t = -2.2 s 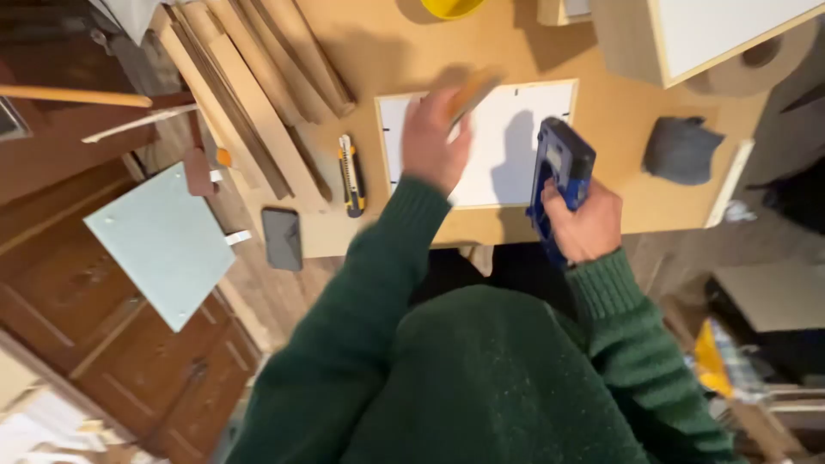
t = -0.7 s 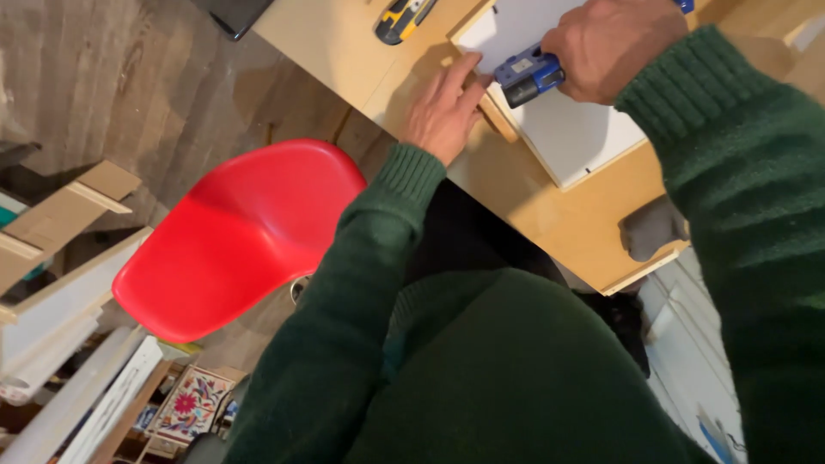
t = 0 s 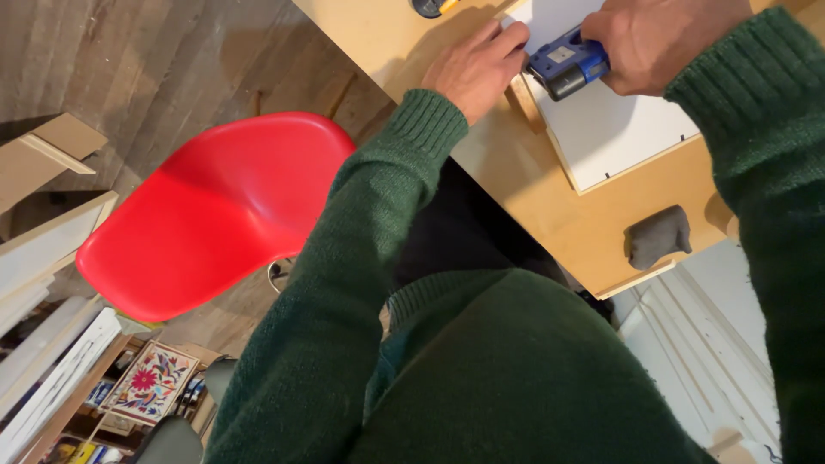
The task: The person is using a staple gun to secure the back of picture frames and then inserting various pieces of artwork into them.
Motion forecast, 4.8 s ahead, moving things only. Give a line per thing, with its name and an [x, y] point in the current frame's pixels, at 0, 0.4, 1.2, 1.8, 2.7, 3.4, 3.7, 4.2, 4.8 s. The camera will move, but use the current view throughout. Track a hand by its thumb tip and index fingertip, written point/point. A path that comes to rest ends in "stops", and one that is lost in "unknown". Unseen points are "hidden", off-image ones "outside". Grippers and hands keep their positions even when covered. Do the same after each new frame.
blue staple gun: [586, 57] [583, 58] [657, 138] [649, 143] [659, 151] [673, 229] [671, 225] [678, 227] [678, 227]
small brown wooden block: [523, 101] [522, 104] [551, 165] [558, 174] [562, 175] [574, 151] outside outside outside
wooden picture frame with purple artwork: [612, 90] [608, 92] [598, 80] [602, 83] [602, 67] [646, 56] [646, 56] [646, 56] [603, 95]
left hand: [512, 68]/[514, 57] [512, 70]/[512, 61] [544, 150]/[552, 140] [561, 161]/[561, 153] [568, 159]/[570, 150] [568, 147]/[590, 133] outside outside outside
right hand: [610, 58]/[606, 39] [597, 61]/[608, 38] [652, 166]/[660, 140] [638, 163]/[644, 144] [651, 170]/[654, 161] [666, 222]/[654, 235] [665, 221]/[674, 225] [647, 156]/[666, 166] [641, 180]/[643, 174]

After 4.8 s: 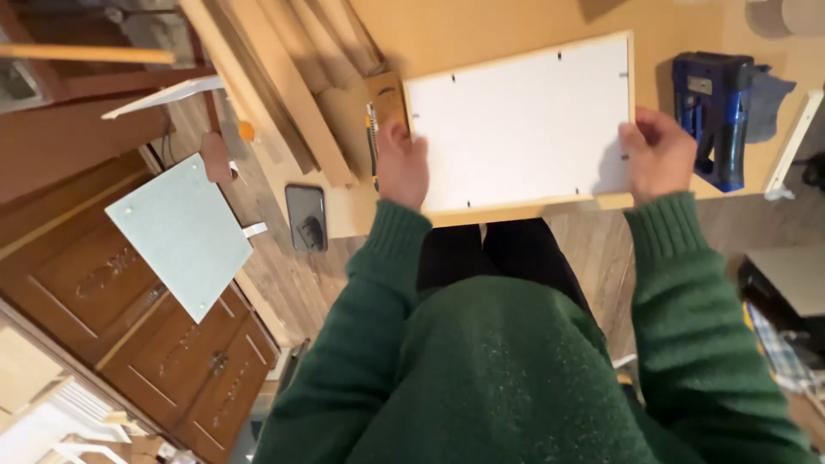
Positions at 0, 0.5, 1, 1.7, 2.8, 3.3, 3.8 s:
wooden picture frame with purple artwork: [521, 126] [524, 140] [570, 157] [508, 259] [135, 327] [62, 378] [45, 326]
left hand: [423, 140]/[399, 119] [427, 175]/[423, 172] [421, 222]/[420, 207] [389, 323]/[387, 298] [215, 396]/[207, 386] [153, 428]/[142, 424] [138, 385]/[129, 377]
right hand: [627, 126]/[629, 116] [622, 145]/[634, 132] [675, 173]/[675, 156] [642, 247]/[629, 203] unknown

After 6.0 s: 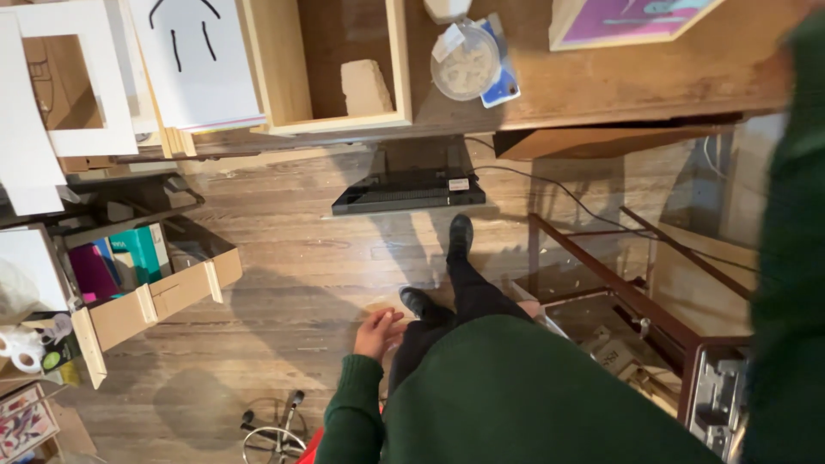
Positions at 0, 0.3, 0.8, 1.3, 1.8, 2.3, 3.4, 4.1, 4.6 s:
round clear plastic container: [464, 62] [464, 62] [458, 72] [481, 107] [352, 36] [336, 27] stops
blue and white phone case: [500, 75] [500, 75] [513, 62] [519, 68] [528, 91] [441, 35] [314, 30] stops
white wedge-shaped block: [447, 8] [447, 8] [447, 8] [447, 8] [447, 8] [447, 8] outside [355, 103] [355, 103]
left hand: [387, 314]/[392, 310] [411, 288]/[409, 280] [506, 89]/[488, 7] [499, 128]/[491, 63] [369, 60]/outside [328, 22]/outside [359, 310]/[347, 282] [373, 333]/[361, 308] [375, 328]/[362, 303]

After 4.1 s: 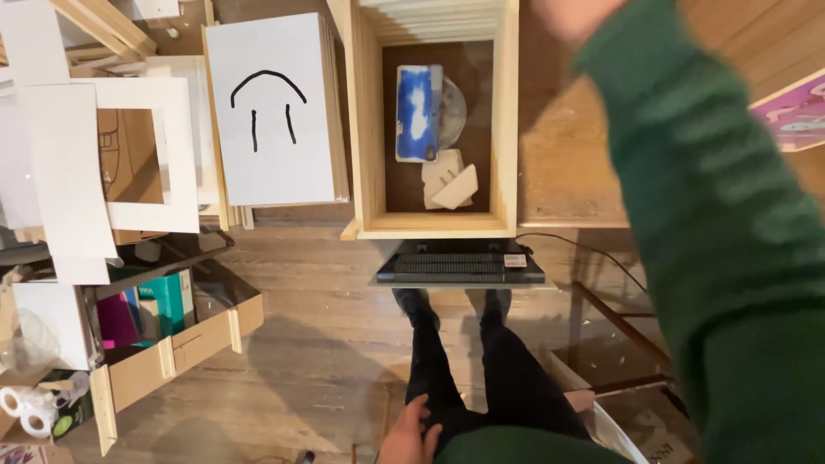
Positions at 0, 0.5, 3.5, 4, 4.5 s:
empty light wooden frame: hidden outside hidden hidden [164, 15]
left hand: [436, 428]/[422, 396] [439, 423]/[424, 391] [223, 360]/[223, 348] [220, 349]/[223, 335] [237, 356]/[239, 342]
right hand: [520, 31]/[525, 30] [636, 18]/[659, 4] unknown

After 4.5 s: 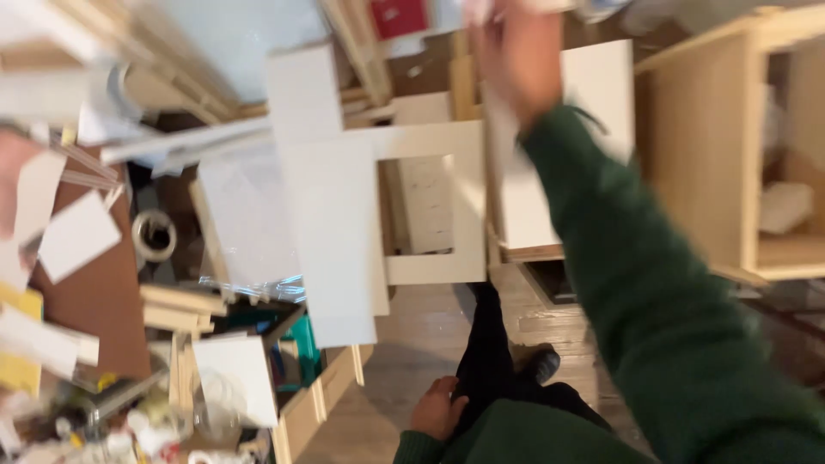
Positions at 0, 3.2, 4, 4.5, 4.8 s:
left hand: [464, 395]/[455, 378] outside outside outside outside

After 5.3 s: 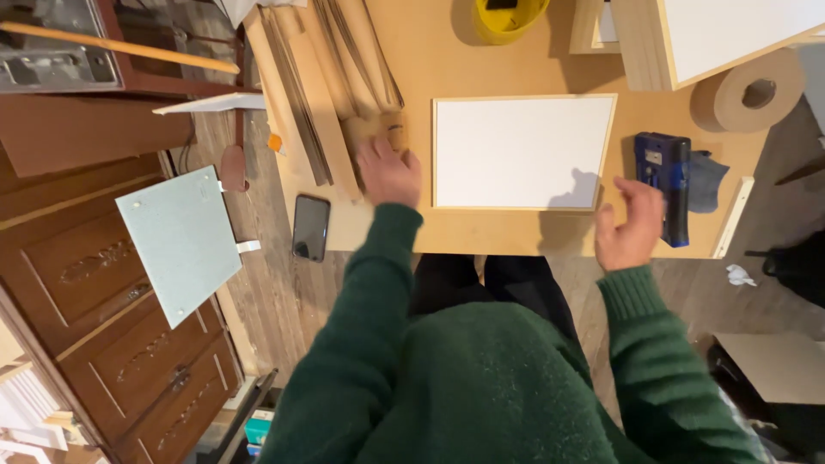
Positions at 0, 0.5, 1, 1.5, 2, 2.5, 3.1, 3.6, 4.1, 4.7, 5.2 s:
blue staple gun: [663, 180] [660, 179] [633, 187] [502, 194] [468, 195] [464, 193] [466, 192] [473, 175] [486, 243] [479, 324] [457, 353]
small brown wooden block: [393, 134] [397, 132] [398, 132] [422, 157] [429, 168] [431, 166] [432, 165] [426, 160] [420, 176] stops
left hand: [412, 155]/[386, 132] [407, 140]/[390, 135] [412, 136]/[391, 132] [429, 170]/[412, 158] [439, 195]/[417, 169] [436, 192]/[416, 164] [439, 192]/[419, 164] [435, 189]/[417, 168] [455, 202]/[476, 206] [480, 347]/[466, 312] [460, 387]/[429, 373]
right hand: [609, 208]/[622, 181] [651, 184]/[677, 176] [630, 207]/[650, 204] [515, 213]/[516, 192] [481, 211]/[486, 194] [478, 209]/[481, 191] [474, 207]/[487, 191] [482, 197]/[496, 181] [484, 267]/[482, 247] [508, 352]/[511, 315] [546, 347]/[554, 292]

